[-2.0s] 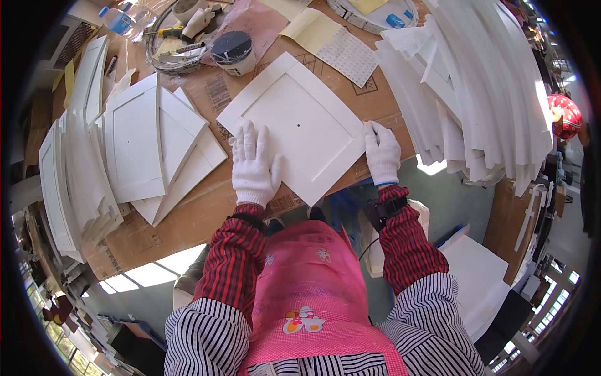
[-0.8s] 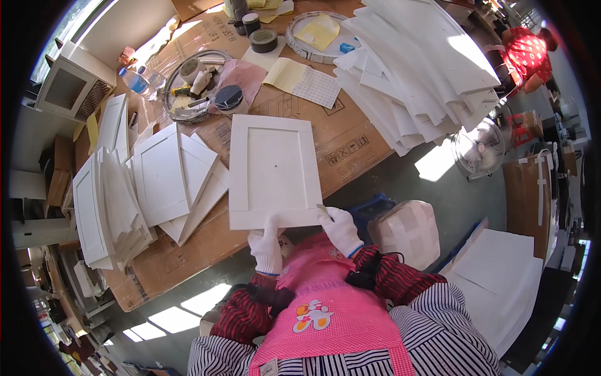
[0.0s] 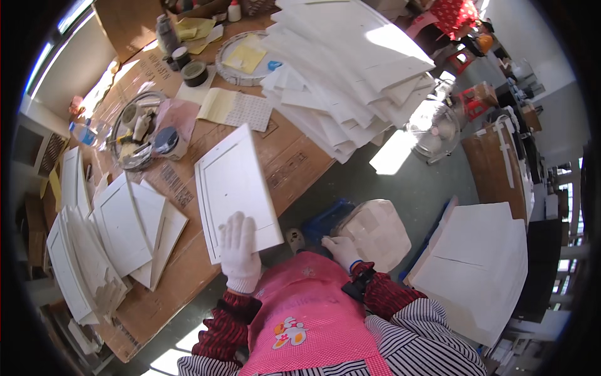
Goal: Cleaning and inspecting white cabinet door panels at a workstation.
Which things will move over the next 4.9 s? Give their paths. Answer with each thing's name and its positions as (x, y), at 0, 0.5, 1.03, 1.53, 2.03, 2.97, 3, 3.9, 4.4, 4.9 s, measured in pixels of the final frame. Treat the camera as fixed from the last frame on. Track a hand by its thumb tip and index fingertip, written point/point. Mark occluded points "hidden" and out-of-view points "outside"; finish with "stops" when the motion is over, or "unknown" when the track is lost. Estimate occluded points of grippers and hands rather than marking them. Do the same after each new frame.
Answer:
white cabinet door panel: (228, 195) (231, 188) (236, 197) (238, 201) (237, 203) (236, 202) (236, 204) (236, 204) (236, 204) (233, 182)
small scraper blade: hidden hidden (313, 199) (250, 156) (263, 199) (253, 164) (259, 182) (277, 225) (292, 238) (290, 176)
left hand: (242, 245)/(240, 221) (249, 241)/(242, 221) (254, 239)/(245, 222) (218, 206)/(197, 185) (216, 209)/(196, 188) (214, 206)/(196, 188) (214, 206)/(195, 188) (213, 207)/(194, 188) (211, 207)/(197, 188) (225, 213)/(218, 189)
right hand: (320, 239)/(321, 243) (323, 236)/(324, 241) (314, 206)/(314, 196) (258, 160)/(252, 151) (275, 197)/(261, 194) (272, 183)/(257, 179) (276, 191)/(260, 188) (287, 216)/(273, 215) (295, 248)/(288, 235) (292, 188)/(294, 177)

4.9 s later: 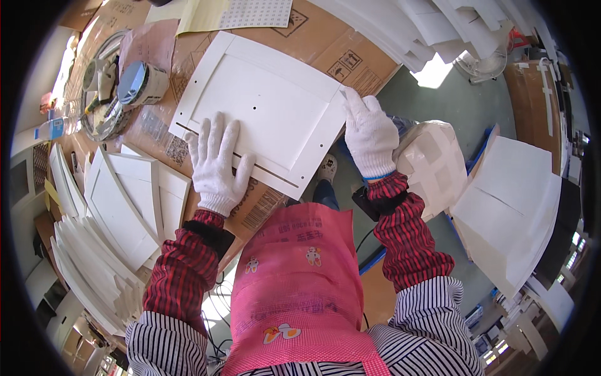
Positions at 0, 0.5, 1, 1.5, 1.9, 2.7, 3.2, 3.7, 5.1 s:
small scraper blade: (343, 91) (345, 88) hidden hidden hidden (287, 188) hidden hidden (306, 178)
right hand: (348, 108)/(349, 92) (348, 112)/(344, 94) (317, 170)/(311, 158) (307, 195)/(296, 179) (311, 183)/(299, 165) (300, 204)/(291, 182) (296, 213)/(285, 195) (299, 207)/(285, 188) (319, 191)/(307, 172)

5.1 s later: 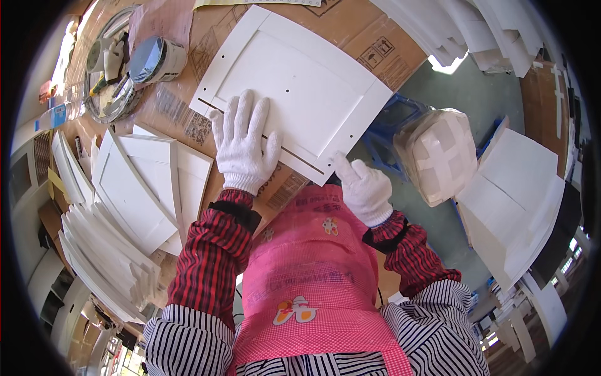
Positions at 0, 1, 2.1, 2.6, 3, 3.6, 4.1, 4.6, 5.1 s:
small scraper blade: (332, 158) hidden (346, 122) (345, 127) (331, 149) (372, 93) (366, 102) (364, 106) (373, 101)
left hand: (274, 133)/(263, 99) (274, 133)/(263, 100) (277, 132)/(266, 100) (280, 129)/(268, 97) (281, 129)/(266, 98) (278, 131)/(264, 100) (274, 133)/(259, 102) (269, 134)/(256, 102) (264, 110)/(232, 84)
right hand: (343, 171)/(333, 152) (356, 141)/(350, 117) (357, 136)/(355, 127) (356, 135)/(352, 127) (347, 153)/(343, 143) (374, 110)/(368, 91) (371, 120)/(362, 100) (378, 107)/(371, 89) (379, 110)/(384, 109)

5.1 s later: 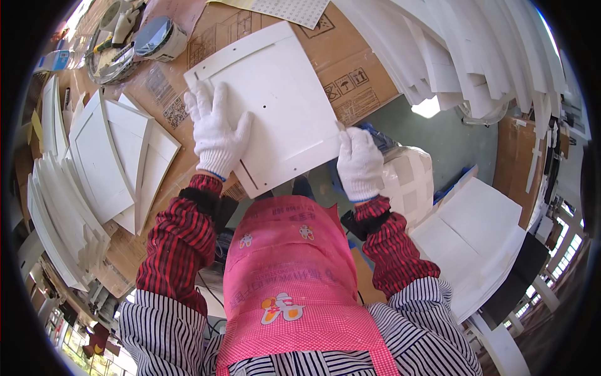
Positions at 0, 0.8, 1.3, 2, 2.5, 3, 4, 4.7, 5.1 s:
small scraper blade: (339, 125) (314, 160) (318, 163) (316, 164) (314, 165) (311, 171) (324, 112) (328, 69) (306, 104)
left hand: (239, 111)/(218, 80) (243, 92)/(216, 67) (241, 91)/(216, 67) unknown
right hand: (342, 134)/(347, 134) (317, 167)/(326, 167) (318, 168)/(330, 173) (316, 167)/(330, 172) (314, 170)/(328, 176) (313, 173)/(326, 179) (333, 123)/(326, 105) (326, 89)/(318, 81) (319, 114)/(307, 105)

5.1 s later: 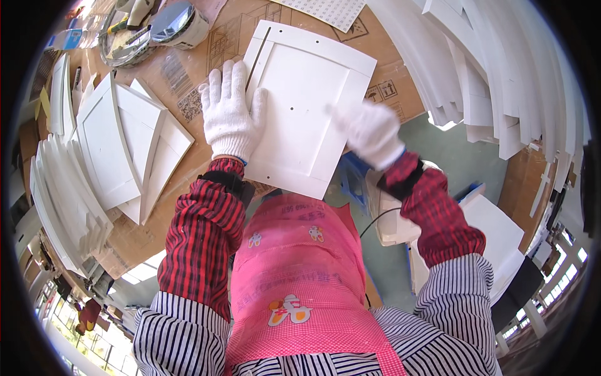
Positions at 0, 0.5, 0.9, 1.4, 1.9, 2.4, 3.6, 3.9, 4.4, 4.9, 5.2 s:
white cabinet door panel: (292, 108) (293, 106) (291, 106) (302, 102) (279, 86) stops
small scraper blade: (330, 110) (352, 108) (369, 107) (389, 107) (324, 157) hidden (329, 133) (354, 116) (354, 115) (340, 128) (330, 142)
left hand: (259, 91)/(239, 63) (261, 88)/(243, 61) (259, 89)/(240, 63) (286, 63)/(278, 37) (270, 77)/(261, 48) (243, 87)/(236, 67) (242, 88)/(237, 65) unknown
right hand: (343, 122)/(331, 111) (354, 101)/(344, 87) (316, 191)/(308, 186) (383, 107)/(387, 109) (321, 168)/(325, 164) (333, 130)/(333, 127) (348, 133)/(346, 122) (356, 131)/(356, 114) (359, 127)/(360, 111) (351, 138)/(347, 121) (340, 146)/(337, 131)

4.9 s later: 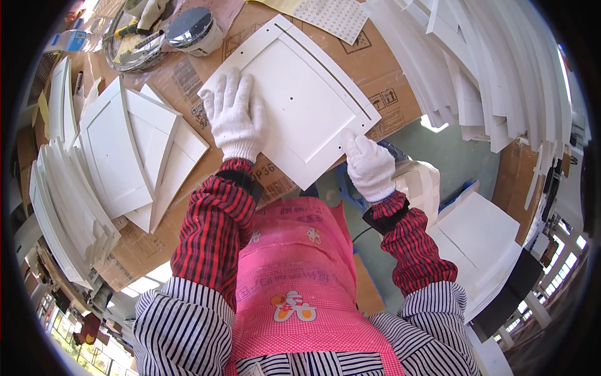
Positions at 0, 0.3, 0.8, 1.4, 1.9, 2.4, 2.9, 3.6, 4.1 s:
small scraper blade: (346, 133) (337, 146) (375, 112) (321, 152) (316, 161) (343, 143) (327, 161) (350, 137) (335, 149)
right hand: (356, 143)/(352, 127) (346, 150)/(343, 136) (373, 126)/(376, 114) (328, 162)/(325, 149) (324, 164)/(324, 147) (335, 159)/(339, 145) (328, 168)/(331, 153) (345, 149)/(348, 133) (330, 163)/(332, 148)

